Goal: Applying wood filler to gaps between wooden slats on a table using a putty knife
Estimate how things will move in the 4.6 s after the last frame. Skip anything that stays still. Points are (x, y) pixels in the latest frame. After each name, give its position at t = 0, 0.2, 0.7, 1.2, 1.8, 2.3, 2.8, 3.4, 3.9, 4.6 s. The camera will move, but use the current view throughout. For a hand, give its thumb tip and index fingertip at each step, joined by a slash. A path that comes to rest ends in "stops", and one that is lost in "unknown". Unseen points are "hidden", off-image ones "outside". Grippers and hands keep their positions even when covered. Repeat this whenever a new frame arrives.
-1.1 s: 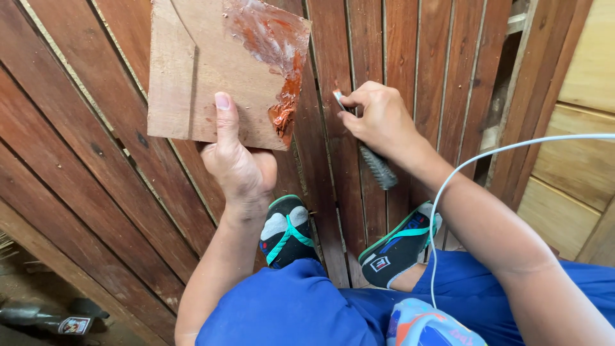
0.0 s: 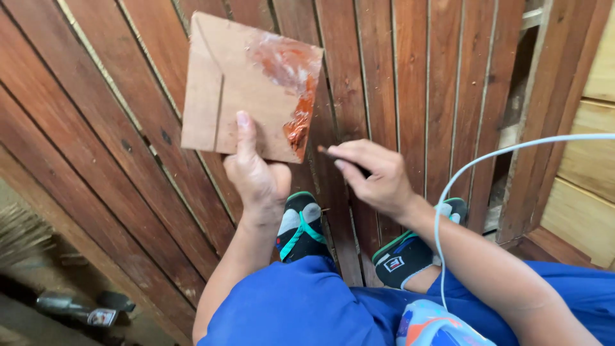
square plywood board with reddish filler: (252, 88) (260, 89) (256, 81) (249, 80) (244, 79) (243, 80) (243, 78) (253, 80) stops
narrow putty knife with dark ribbed handle: (363, 171) (368, 163) (372, 151) (381, 113) (362, 143) (378, 118) (369, 124) (365, 148) (364, 162) (375, 125)
left hand: (242, 112)/(241, 107) (250, 109)/(246, 105) (246, 106)/(243, 102) (240, 103)/(239, 99) (235, 103)/(234, 99) (235, 104)/(232, 100) (236, 103)/(233, 99) (242, 101)/(242, 97) (241, 99)/(239, 93) (244, 106)/(235, 93)
right hand: (338, 158)/(328, 153) (343, 149)/(332, 144) (349, 141)/(334, 133) (355, 102)/(344, 94) (341, 115)/(340, 100) (356, 110)/(348, 98) (354, 117)/(349, 103) (333, 139)/(328, 126) (334, 147)/(326, 144) (357, 115)/(346, 105)

